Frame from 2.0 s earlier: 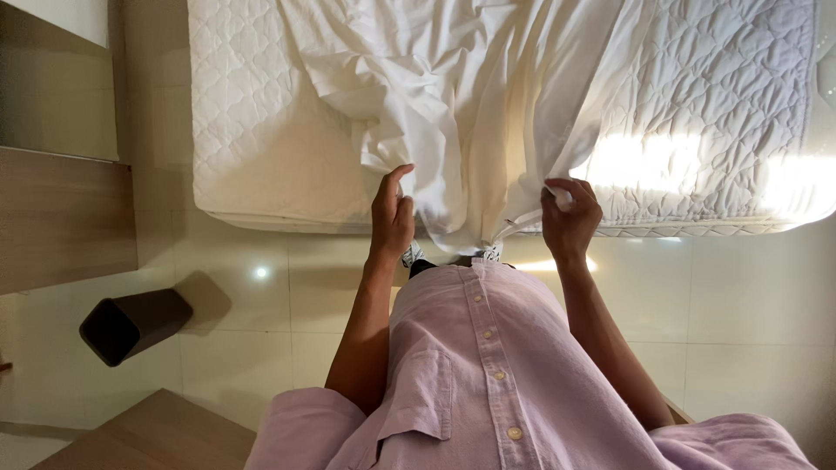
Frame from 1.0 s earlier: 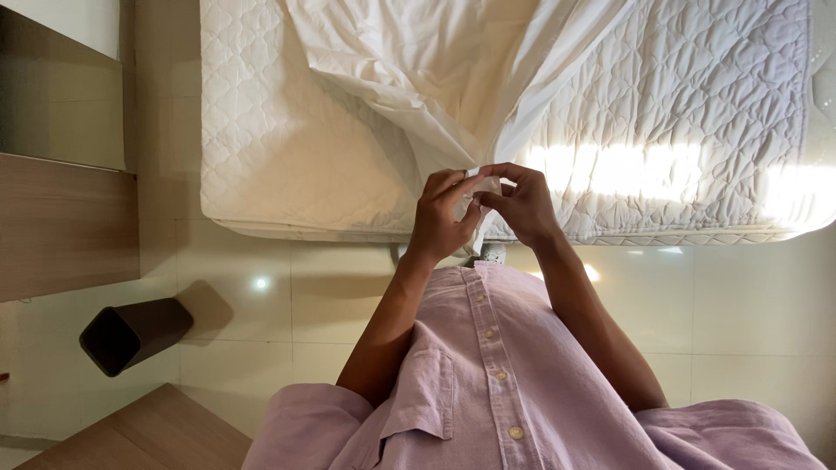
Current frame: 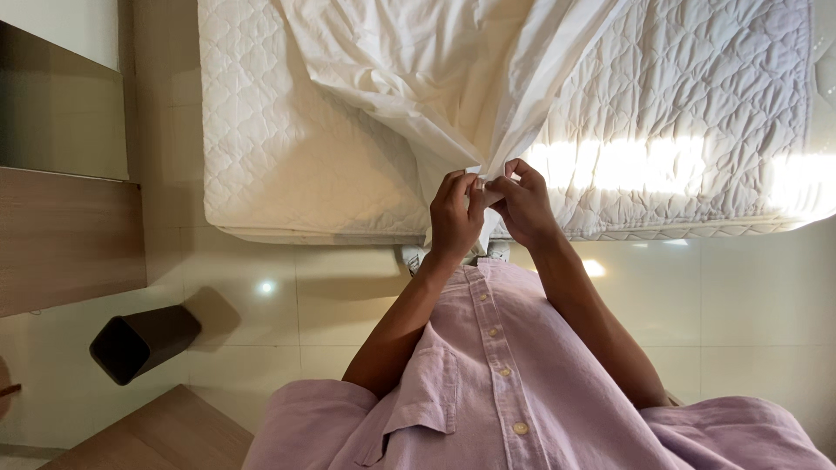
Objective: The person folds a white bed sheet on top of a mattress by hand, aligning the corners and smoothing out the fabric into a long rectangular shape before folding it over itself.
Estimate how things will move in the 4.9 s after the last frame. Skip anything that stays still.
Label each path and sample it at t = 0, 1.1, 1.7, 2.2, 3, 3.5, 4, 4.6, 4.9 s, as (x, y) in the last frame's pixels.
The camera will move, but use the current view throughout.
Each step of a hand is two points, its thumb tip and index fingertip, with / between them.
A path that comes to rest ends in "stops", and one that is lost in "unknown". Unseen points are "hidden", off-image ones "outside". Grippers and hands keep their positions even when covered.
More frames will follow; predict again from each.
white bed sheet: (451, 72) (452, 70) (449, 65) (453, 59) (482, 55) (494, 57) (513, 64) (511, 119) (505, 102)
left hand: (475, 181)/(478, 180) (484, 191)/(485, 185) (472, 191)/(478, 184) (482, 197)/(467, 175) (517, 169)/(501, 173) (529, 172)/(524, 167) (471, 189)/(475, 181) (333, 225)/(335, 205) (301, 206)/(295, 185)
right hand: (489, 180)/(500, 179) (490, 188)/(483, 172) (492, 180)/(481, 174) (490, 163)/(485, 154) (556, 136)/(562, 128) (562, 128)/(567, 121) (591, 114)/(598, 109) (698, 99)/(711, 107) (747, 126)/(764, 137)

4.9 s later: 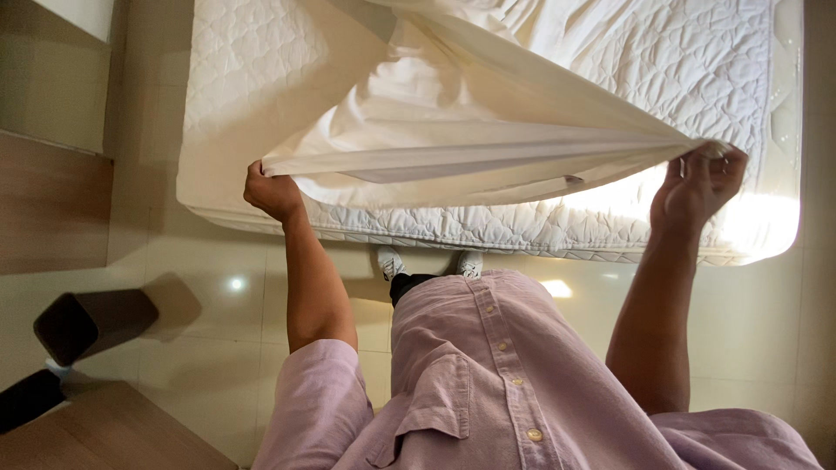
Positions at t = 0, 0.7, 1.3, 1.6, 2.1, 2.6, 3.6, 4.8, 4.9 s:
white bed sheet: (477, 98) (438, 107) (433, 144) (435, 158) (445, 185) (447, 175) (465, 98) (484, 94) (487, 88)
left hand: (270, 183)/(267, 161) (245, 181)/(247, 159) (272, 213)/(275, 209) (321, 254)/(319, 257) (553, 261)/(528, 245) (545, 275)/(548, 269) (558, 189)/(538, 165) (577, 204)/(576, 197) (569, 180)/(563, 175)
right hand: (694, 143)/(708, 154) (584, 230)/(608, 226) (584, 234)/(592, 234) (542, 258)/(546, 260) (539, 282)/(536, 276) (526, 242)/(537, 230) (551, 158)/(553, 153) (597, 140)/(601, 135) (596, 140)/(609, 120)

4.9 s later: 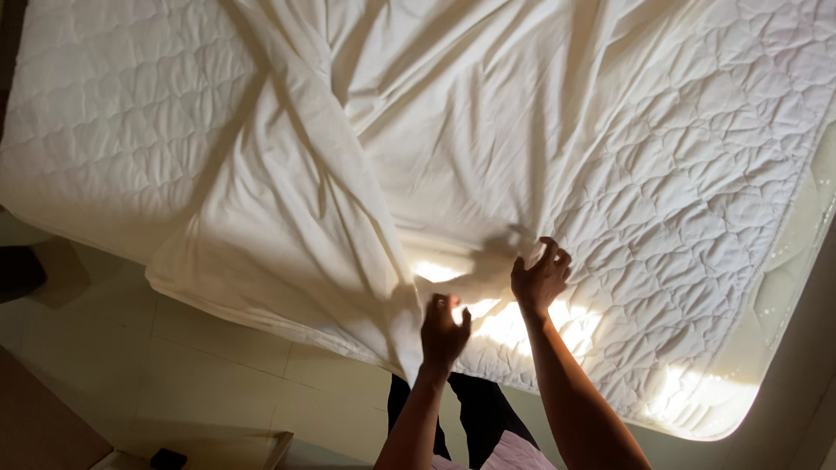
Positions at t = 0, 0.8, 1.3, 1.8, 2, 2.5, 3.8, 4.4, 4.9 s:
white bed sheet: (392, 157) (399, 83) (420, 55) (432, 73) (420, 68) (416, 67) (444, 73) (440, 78) (459, 62)
left hand: (464, 310)/(457, 304) (430, 224)/(431, 225) (434, 156)/(436, 156) (465, 183)/(471, 178) (464, 180)/(469, 178) (473, 173)/(477, 172) (473, 174)/(467, 170) (470, 174)/(462, 167) (485, 202)/(484, 187)
right hand: (519, 260)/(542, 241) (453, 120)/(452, 150) (443, 190)/(434, 200) (482, 168)/(448, 161) (472, 160)/(456, 149) (486, 149)/(464, 127) (479, 119)/(468, 119) (475, 119)/(461, 118) (464, 72)/(463, 68)

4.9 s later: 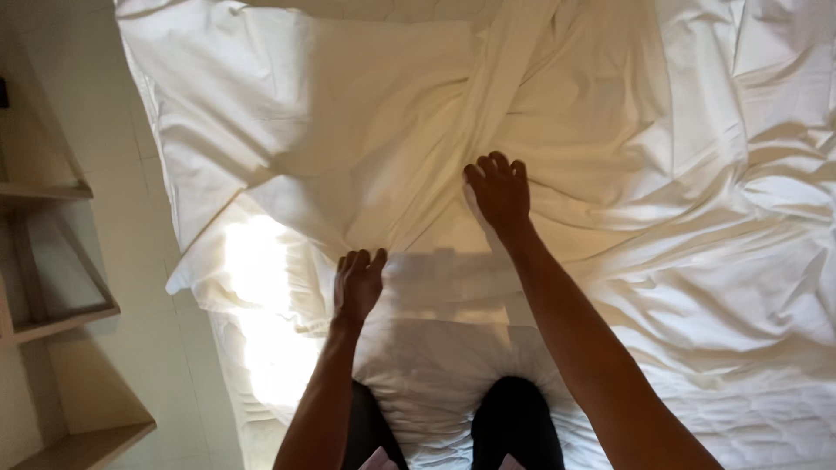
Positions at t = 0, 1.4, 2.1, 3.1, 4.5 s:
white bed sheet: (477, 170) (566, 167) (625, 168) (719, 173) (815, 161)
left hand: (374, 264)/(385, 255) (532, 231)/(531, 226) (646, 211)/(637, 210) (742, 243)/(746, 237) outside
right hand: (471, 179)/(474, 177) (604, 136)/(582, 159) (651, 178)/(632, 185) (764, 135)/(782, 144) (764, 264)/(758, 277)

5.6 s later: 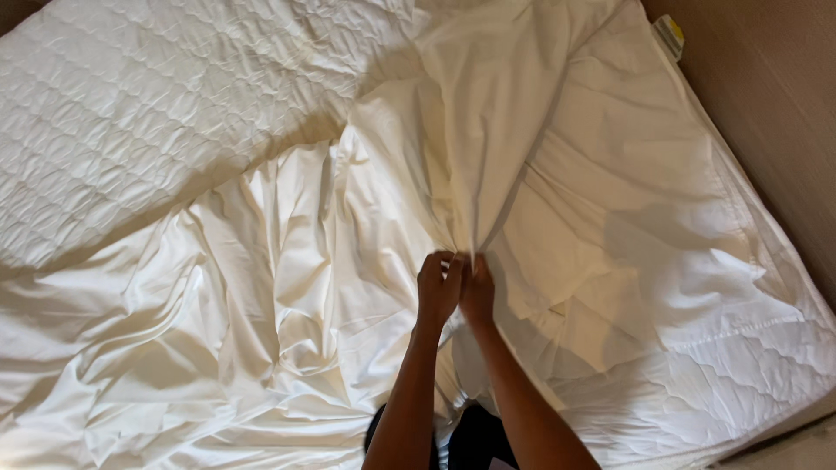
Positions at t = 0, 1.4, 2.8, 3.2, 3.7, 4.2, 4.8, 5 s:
white bed sheet: (405, 261) (427, 249) (551, 224) (585, 194) (593, 196) (567, 245) (494, 342) (426, 397)
left hand: (458, 255)/(456, 257) (520, 190)/(475, 167) (716, 283)/(702, 283) (737, 317)/(720, 314) (745, 299)/(739, 291) (776, 292)/(793, 277) (790, 338)/(816, 342) (758, 404)/(787, 412)
right hand: (463, 255)/(461, 265) (533, 276)/(541, 266) (706, 324)/(733, 316) (755, 319)/(763, 320) (744, 296)/(746, 292) (757, 304)/(751, 296) (784, 344)/(775, 294) (729, 386)/(719, 354)

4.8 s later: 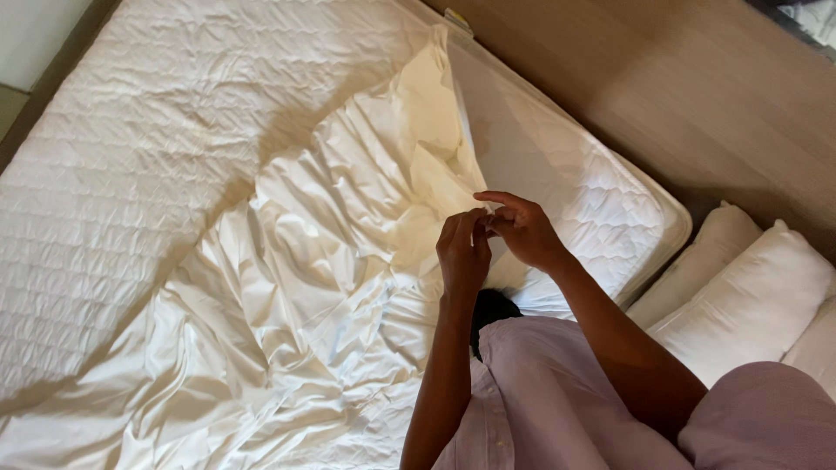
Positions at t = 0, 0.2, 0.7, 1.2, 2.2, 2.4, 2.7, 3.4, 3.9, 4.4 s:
white bed sheet: (320, 281) (296, 323) outside outside outside (265, 468) outside outside (304, 441) (331, 416)
left hand: (478, 217)/(485, 215) (462, 258)/(468, 257) (475, 425)/(473, 424) outside/(462, 457) (458, 424)/(457, 422) (453, 423)/(448, 420) (445, 427)/(443, 422) (474, 451)/(460, 444) (456, 430)/(462, 440) (460, 449)/(461, 443)
right hand: (487, 221)/(475, 195) (468, 256)/(458, 240) (466, 429)/(469, 408) (463, 458)/(458, 436) (468, 425)/(458, 422) (457, 418)/(456, 418) (449, 426)/(450, 429) (464, 435)/(467, 433) (459, 375)/(451, 379) (462, 380)/(439, 375)

